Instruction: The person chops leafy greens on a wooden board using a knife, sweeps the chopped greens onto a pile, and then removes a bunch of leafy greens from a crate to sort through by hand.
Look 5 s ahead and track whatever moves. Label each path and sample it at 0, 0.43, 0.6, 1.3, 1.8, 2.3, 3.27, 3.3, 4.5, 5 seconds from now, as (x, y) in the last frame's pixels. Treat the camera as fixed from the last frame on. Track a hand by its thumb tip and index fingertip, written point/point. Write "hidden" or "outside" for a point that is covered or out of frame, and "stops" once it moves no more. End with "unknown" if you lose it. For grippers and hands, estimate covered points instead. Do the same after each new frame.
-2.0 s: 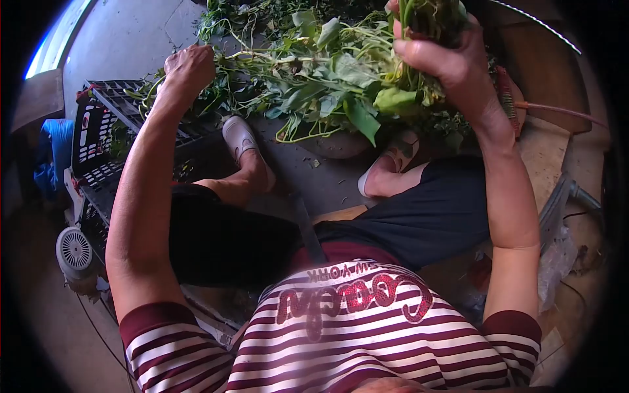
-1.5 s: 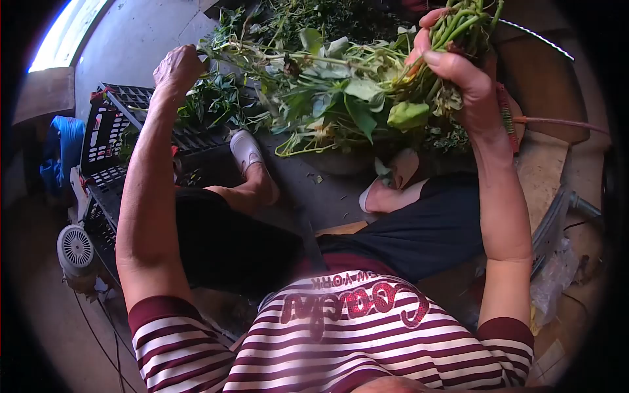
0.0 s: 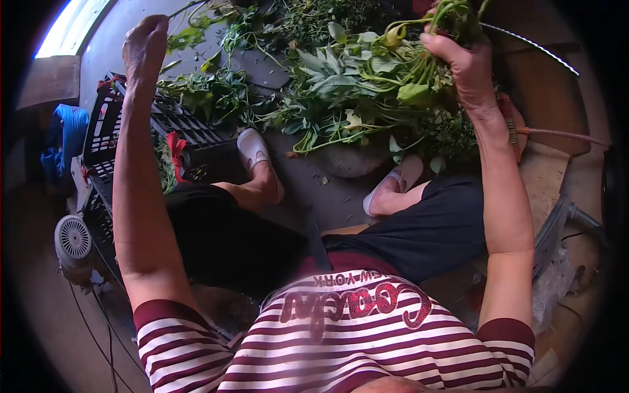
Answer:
bunch of leafy green vines: (398, 71) (361, 69) (356, 68) (345, 70) (360, 72) (360, 69) (383, 86) (383, 82) (424, 81) (431, 63)
leafy green vine: (206, 25) (261, 54) (275, 50) (305, 35) (272, 30) hidden hidden hidden hidden hidden
left hand: (165, 18)/(164, 16) outside outside outside outside outside (412, 72)/outside (420, 86)/(373, 1) (258, 56)/(246, 45) (295, 71)/(300, 53)
right hand: (429, 36)/(431, 25) (384, 52)/(386, 34) (380, 56)/(381, 37) (343, 81)/(347, 28) (366, 64)/(370, 20) (362, 47)/(361, 10) (395, 41)/(395, 25) (396, 40)/(396, 25) (488, 40)/(482, 29) (493, 33)/(483, 26)

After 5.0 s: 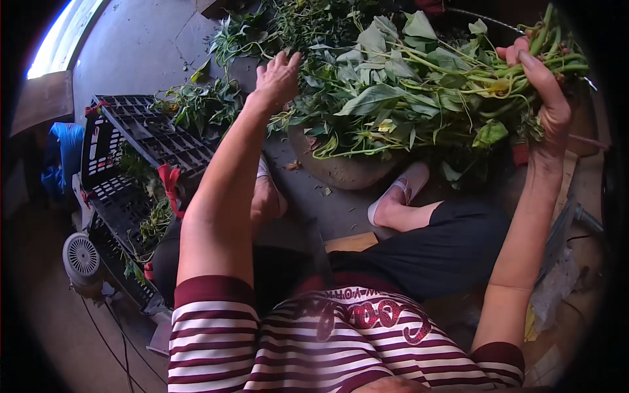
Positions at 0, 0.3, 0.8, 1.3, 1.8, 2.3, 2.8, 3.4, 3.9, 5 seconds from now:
bunch of leafy green vines: (447, 88) (447, 87) (464, 94) (477, 108) (445, 121) (367, 118) (338, 122) (323, 138) (357, 128) (355, 140)
leafy green vine: (236, 41) (240, 32) (226, 59) (215, 38) (267, 68) (291, 110) (288, 121) hidden hidden hidden
left hand: (288, 82)/(293, 60) (242, 62)/(248, 59) (165, 82)/(166, 80) (152, 16)/(153, 19) (251, 5)/(244, 15) (288, 19)/outside outside outside (309, 69)/(314, 35) (322, 60)/(327, 30)
right hand: (526, 58)/(513, 46) (530, 58)/(520, 43) (572, 93)/(568, 84) (533, 59)/(524, 46) (444, 74)/(443, 51) (372, 103)/(364, 84) (323, 119)/(315, 84) (300, 151)/(293, 103) (349, 95)/(337, 65) unknown

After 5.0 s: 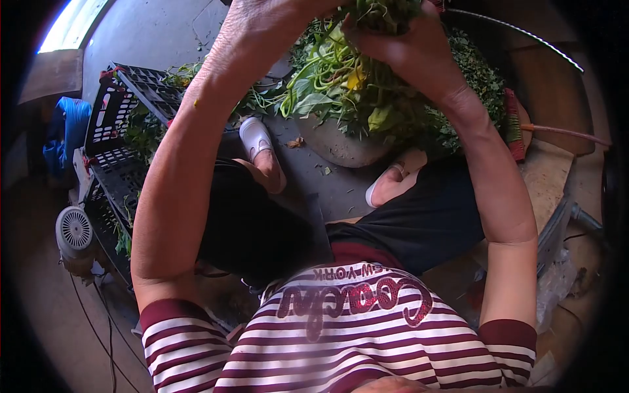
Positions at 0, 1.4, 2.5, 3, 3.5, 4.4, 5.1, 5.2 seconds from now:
bunch of leafy green vines: (359, 69) hidden hidden (361, 50) (362, 60) (401, 66) (417, 59) (417, 58)
leafy green vine: hidden (276, 88) (292, 31) (315, 57) (321, 58) hidden hidden hidden
leafy green vine: hidden (218, 72) (218, 72) (218, 72) (218, 72) (218, 72) (230, 78) (229, 77)
left hand: (336, 4)/outside (282, 56)/(279, 58) outside outside outside (270, 72)/(276, 62) (206, 61)/(203, 59) (206, 62)/(202, 58)

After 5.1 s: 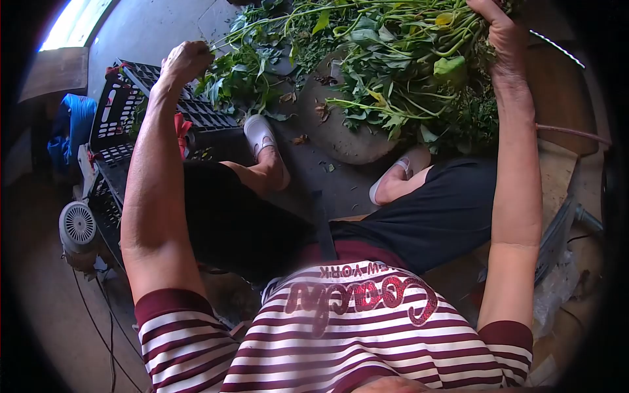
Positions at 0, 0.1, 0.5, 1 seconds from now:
bunch of leafy green vines: (418, 54) (418, 53) (434, 59) (426, 64)
leafy green vine: (234, 74) (234, 72) (226, 76) (201, 68)
left hand: (211, 57)/(208, 55) (210, 58)/(207, 54) (181, 69)/(185, 66) (139, 56)/(136, 53)
right hand: (481, 12)/(477, 2) (482, 10)/(479, 1) (502, 12)/(499, 5) (486, 2)/outside

